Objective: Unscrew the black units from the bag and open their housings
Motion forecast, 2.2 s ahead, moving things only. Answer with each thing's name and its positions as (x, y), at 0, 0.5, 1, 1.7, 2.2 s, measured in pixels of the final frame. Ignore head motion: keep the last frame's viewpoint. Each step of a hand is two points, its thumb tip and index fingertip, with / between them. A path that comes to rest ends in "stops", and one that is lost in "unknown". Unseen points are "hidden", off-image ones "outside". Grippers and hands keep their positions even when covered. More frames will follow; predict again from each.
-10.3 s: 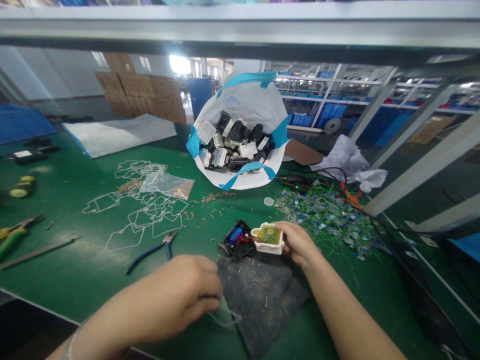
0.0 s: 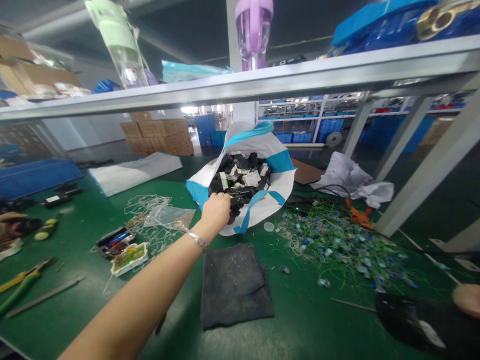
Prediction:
black electric screwdriver: hidden (336, 260) (296, 230) (277, 223) (227, 254)
black unit with white cover: (231, 207) (239, 278) (237, 280) (239, 285) (236, 287)
left hand: (229, 210)/(226, 203) (231, 284)/(233, 261) (236, 313)/(223, 255) (234, 314)/(228, 272) (233, 315)/(224, 262)

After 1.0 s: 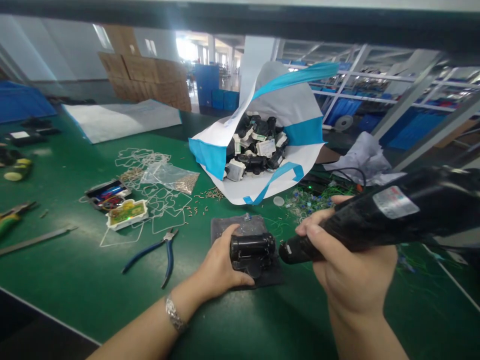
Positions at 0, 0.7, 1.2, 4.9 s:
black electric screwdriver: (379, 215) (341, 203) (301, 237) (228, 201)
black unit with white cover: (252, 251) (253, 256) (250, 257) (243, 261)
left hand: (250, 281)/(237, 224) (247, 281)/(241, 241) (246, 282)/(238, 232) (254, 292)/(256, 274)
right hand: (311, 223)/(325, 210) (292, 214)/(307, 203) (274, 232)/(300, 191) (215, 207)/(229, 187)

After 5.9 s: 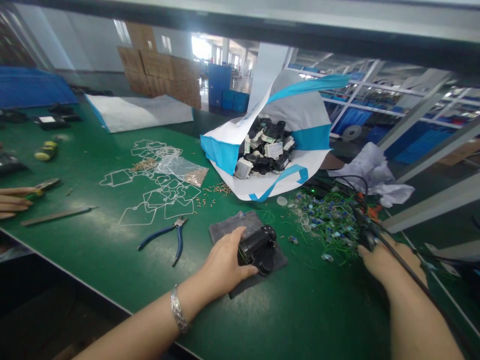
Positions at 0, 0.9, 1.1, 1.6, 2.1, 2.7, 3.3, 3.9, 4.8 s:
black electric screwdriver: (379, 245) (380, 277) stops
black unit with white cover: (257, 248) (267, 246) (268, 245) (269, 261) (265, 255) (249, 237) (228, 221) (251, 238) (269, 253)
thin green seal wire: hidden (284, 238) (289, 237) (295, 241) (285, 222) (270, 230) (308, 230) hidden hidden
left hand: (252, 268)/(246, 230) (250, 253)/(263, 245) (251, 253)/(265, 238) (251, 271)/(266, 273) (250, 260)/(253, 242) (239, 243)/(236, 224) (223, 227)/(221, 212) (241, 251)/(245, 219) (269, 271)/(260, 224)
right hand: (358, 239)/(366, 237) (291, 234)/(288, 241) (299, 237)/(293, 241) (297, 225)/(290, 235) (295, 213)/(293, 221) (269, 235)/(271, 232) (311, 237)/(310, 238) (267, 226)/(263, 229) (295, 253)/(292, 261)

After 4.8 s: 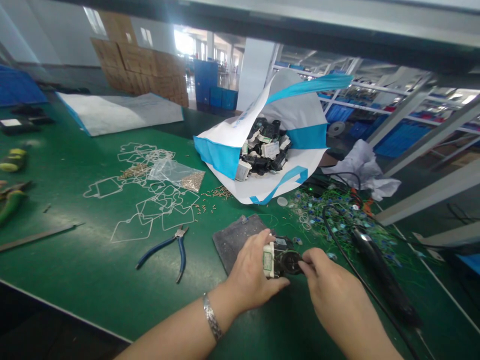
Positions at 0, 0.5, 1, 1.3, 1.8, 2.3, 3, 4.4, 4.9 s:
black unit with white cover: (281, 261) (285, 263) (284, 264) (277, 263) (279, 261) (285, 265) (287, 267) (269, 251) (267, 240)
left hand: (281, 279)/(270, 231) (278, 273)/(287, 247) (280, 278)/(287, 248) (279, 278)/(285, 248) (276, 275)/(284, 246) (279, 277)/(285, 248) (280, 282)/(291, 258) (261, 261)/(268, 241) (265, 239)/(255, 226)
right hand: (309, 261)/(306, 269) (327, 271)/(309, 270) (297, 268)/(291, 262) (285, 264)/(281, 268) (275, 260)/(279, 260) (310, 269)/(304, 266) (305, 275)/(309, 278) (357, 202)/(361, 187) (282, 256)/(278, 231)

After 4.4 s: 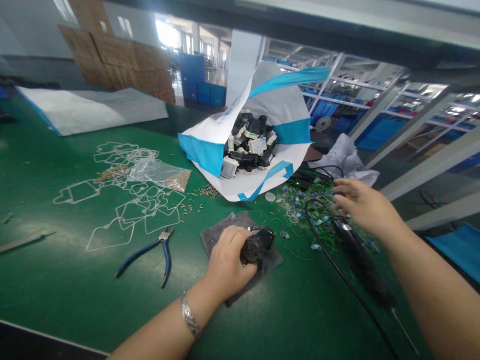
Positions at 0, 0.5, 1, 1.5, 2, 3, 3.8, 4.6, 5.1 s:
black unit with white cover: (256, 247) (253, 236) (250, 237) (248, 235) (249, 236) (243, 230) (243, 233) (252, 238) (253, 240)
left hand: (248, 257)/(254, 237) (250, 235)/(241, 223) (243, 241)/(239, 221) (240, 235)/(237, 224) (232, 234)/(232, 219) (236, 230)/(234, 216) (239, 234)/(237, 220) (240, 235)/(231, 207) (234, 236)/(236, 219)
right hand: (338, 194)/(342, 178) (267, 251)/(265, 226) (254, 252)/(250, 217) (261, 245)/(259, 216) (275, 240)/(267, 219) (244, 243)/(241, 246) (247, 252)/(242, 252) (324, 261)/(314, 261) (354, 249)/(360, 241)

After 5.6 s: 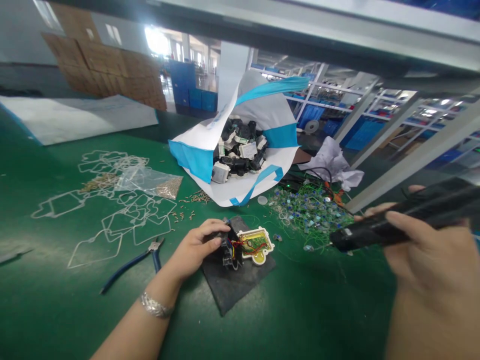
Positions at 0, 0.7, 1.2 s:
black electric screwdriver: (347, 239) (328, 198) (295, 182)
left hand: (222, 238)/(229, 230) (222, 240)/(229, 233) (230, 250)/(236, 248)

